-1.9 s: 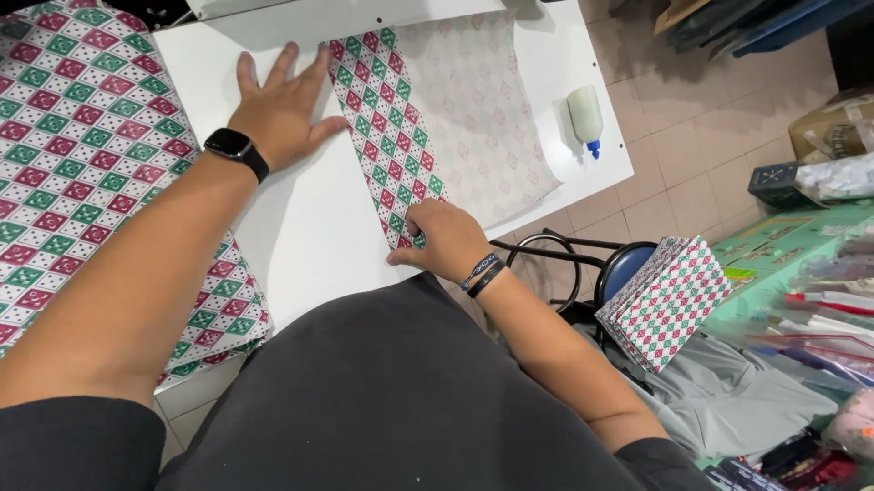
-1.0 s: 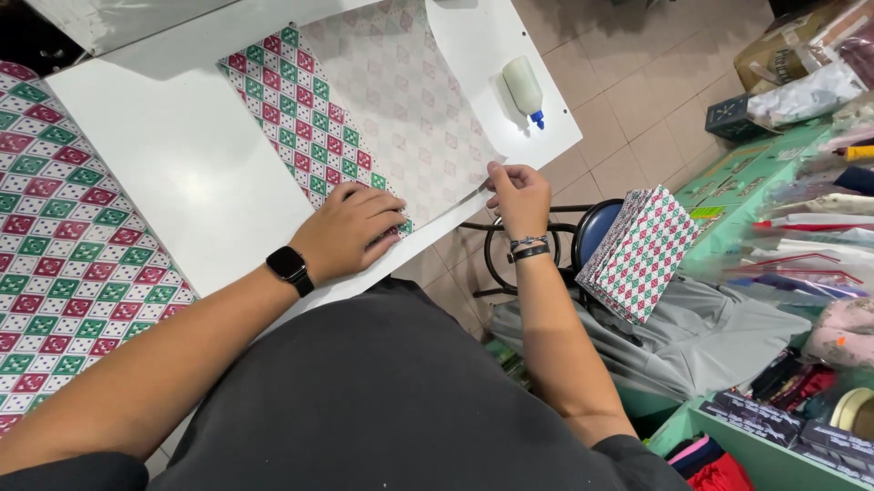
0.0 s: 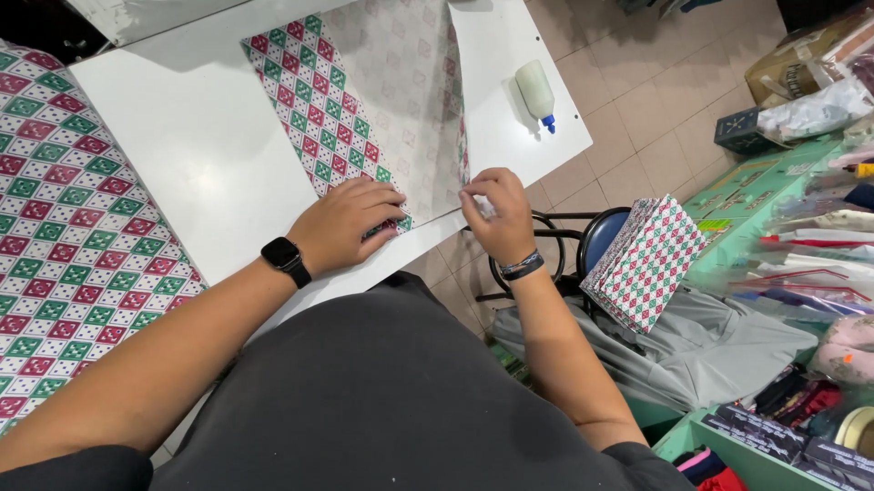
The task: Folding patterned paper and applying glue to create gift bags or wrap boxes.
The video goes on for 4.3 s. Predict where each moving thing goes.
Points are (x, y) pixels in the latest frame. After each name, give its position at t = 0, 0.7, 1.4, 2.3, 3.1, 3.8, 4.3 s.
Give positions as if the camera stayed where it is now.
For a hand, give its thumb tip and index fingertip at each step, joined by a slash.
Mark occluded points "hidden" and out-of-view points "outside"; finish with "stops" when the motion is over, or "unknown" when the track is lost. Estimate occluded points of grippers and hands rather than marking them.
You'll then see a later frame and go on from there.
red and green diamond-patterned paper sheet: (371, 112) (357, 112) (356, 109) (358, 113) (356, 120) (345, 133) (366, 161)
left hand: (396, 232)/(401, 217) (387, 229)/(393, 209) (390, 231)/(397, 221) (407, 221)/(399, 219) (415, 213)/(427, 219) (331, 216)/(342, 225) (336, 214)/(306, 170)
right hand: (464, 189)/(465, 190) (417, 225)/(418, 223) (419, 235)/(406, 219) (452, 245)/(439, 209) (410, 75)/(389, 47) (411, 155)/(368, 121) (387, 239)/(393, 166)

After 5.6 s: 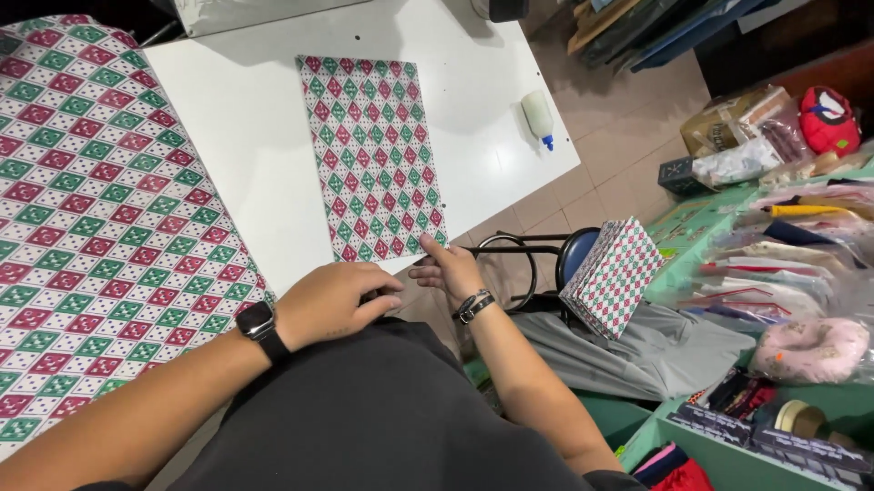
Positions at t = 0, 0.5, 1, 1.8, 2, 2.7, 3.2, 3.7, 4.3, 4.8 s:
red and green diamond-patterned paper sheet: (371, 157) (471, 198) (616, 264) (587, 274) (594, 276) (626, 264) stops
red and green diamond-patterned paper sheet: (96, 218) (96, 218) (96, 218) (96, 218) (96, 218) (96, 218) (65, 268) (151, 327) (362, 194) (329, 182)
left hand: (398, 298)/(402, 291) (399, 288)/(394, 282) (412, 258)/(400, 272) (389, 259)/(371, 274) (389, 261)/(367, 279) (280, 327)/(237, 290) (264, 352)/(252, 312) (348, 417)/(351, 410) unknown
right hand: (423, 237)/(426, 250) (574, 251)/(572, 252) (638, 321)/(629, 325) (624, 333)/(606, 332) (594, 290)/(583, 299) (465, 285)/(468, 284) (409, 334)/(412, 329) (348, 354)/(355, 349) (469, 313)/(461, 324) (440, 237)/(437, 248)

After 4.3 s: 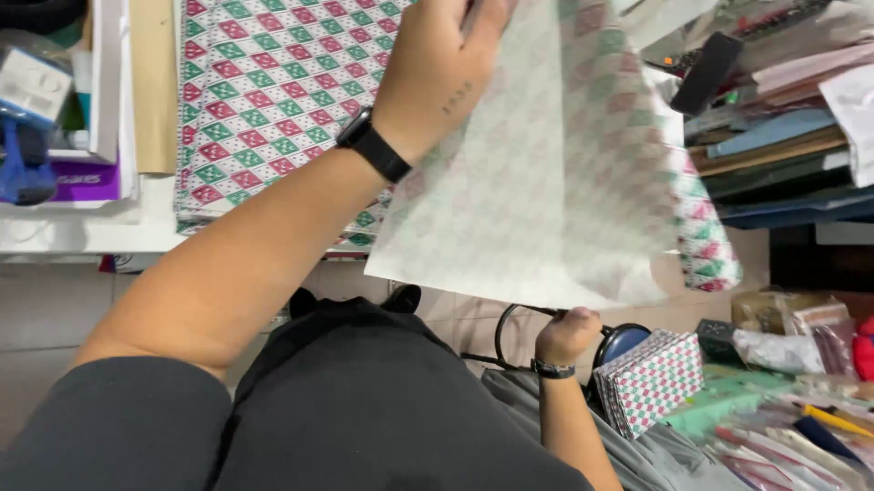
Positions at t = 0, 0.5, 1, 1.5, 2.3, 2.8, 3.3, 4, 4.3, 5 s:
red and green diamond-patterned paper sheet: (546, 170) (553, 149) (574, 153) (608, 152) (620, 116) (612, 116) (595, 130) (588, 137) (587, 136) (606, 126)
glue bottle with blue cap: (675, 193) (675, 193) (675, 193) (666, 185) (650, 69) (650, 75) (652, 112) (658, 184) (661, 204) (681, 164)
right hand: (586, 307)/(561, 319) (585, 236)/(575, 245) (666, 205)/(665, 207) (664, 171)/(670, 176) (642, 63)/(642, 61) (641, 69)/(642, 70) (641, 106)/(641, 110) (648, 179)/(643, 180) (654, 199)/(647, 203) (702, 154)/(671, 155)

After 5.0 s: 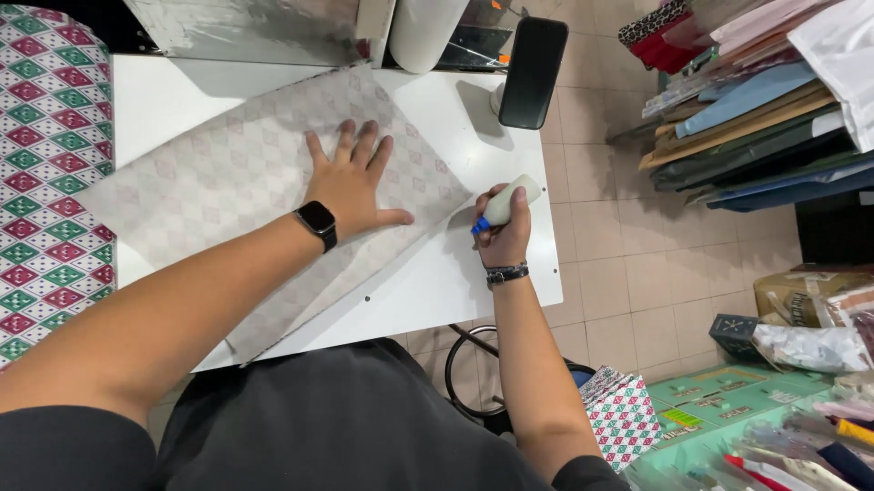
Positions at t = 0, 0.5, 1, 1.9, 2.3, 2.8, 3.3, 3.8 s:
red and green diamond-patterned paper sheet: (280, 205) (326, 237) (329, 232) (323, 230) (318, 219) (319, 220) stops
glue bottle with blue cap: (507, 203) (498, 179) (463, 105) (429, 84) (438, 130) (450, 210) (467, 283) (497, 297)
left hand: (414, 219)/(387, 144) (372, 178)/(329, 158) (407, 182)/(396, 130) (406, 188)/(386, 119) (408, 187)/(391, 109) (410, 188)/(390, 109) (411, 186)/(390, 115) (328, 212)/(338, 194)
right hand: (527, 189)/(497, 193) (520, 162)/(489, 166) (475, 90)/(461, 92) (415, 79)/(430, 78) (427, 127)/(434, 129) (442, 205)/(445, 210) (453, 285)/(454, 283) (499, 288)/(485, 293)

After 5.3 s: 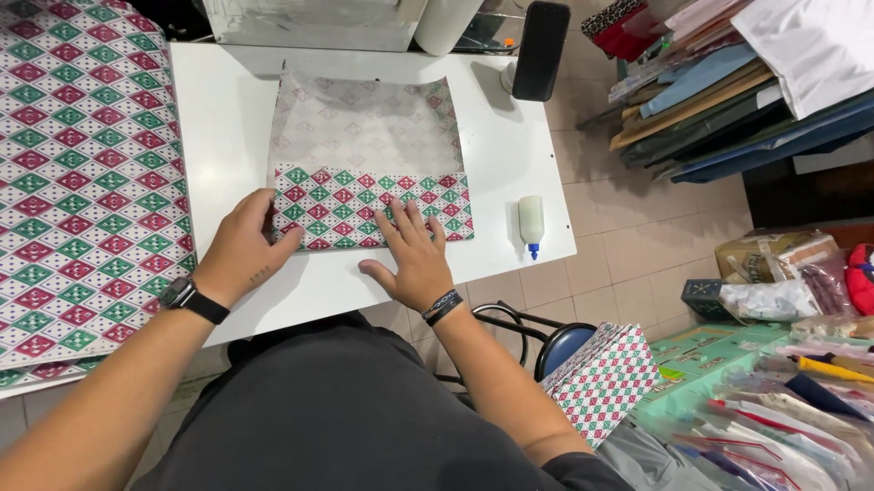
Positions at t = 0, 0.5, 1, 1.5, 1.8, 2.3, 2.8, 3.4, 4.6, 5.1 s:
red and green diamond-patterned paper sheet: (369, 164) (359, 166) (356, 167) (354, 167) (357, 171) (379, 169) (372, 204) (369, 194) (361, 187) (360, 188)
left hand: (296, 228)/(281, 206) (345, 217)/(343, 179) (357, 231)/(362, 193) (351, 257)/(356, 192) (295, 272)/(303, 206) (295, 249)/(323, 216) (369, 272)/(373, 222) (348, 258)/(360, 232) (353, 284)/(367, 283) (355, 285)/(366, 284)
right hand: (357, 264)/(377, 213) (355, 278)/(364, 222) (356, 291)/(361, 228) (401, 297)/(404, 247) (436, 275)/(449, 237) (412, 293)/(444, 267) (475, 254)/(474, 264) (449, 261)/(456, 263) (380, 296)/(388, 291) (382, 299)/(387, 294)

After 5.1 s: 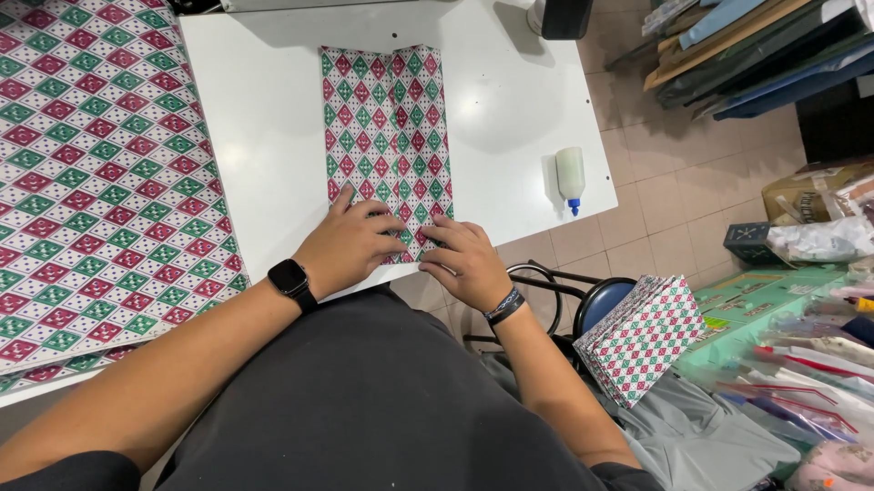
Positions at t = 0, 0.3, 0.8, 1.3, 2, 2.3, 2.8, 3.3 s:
left hand: (391, 253)/(402, 252) (403, 258)/(401, 251) (407, 258)/(400, 253) (408, 248)/(421, 253) (401, 246)/(425, 255) (353, 219)/(367, 232) (359, 198)/(329, 152) (350, 205)/(299, 150)
right hand: (419, 265)/(423, 261) (419, 265)/(423, 260) (424, 274)/(421, 257) (460, 257)/(441, 231) (430, 106)/(436, 58) (432, 163)/(403, 125) (400, 237)/(403, 165) (453, 220)/(476, 162)

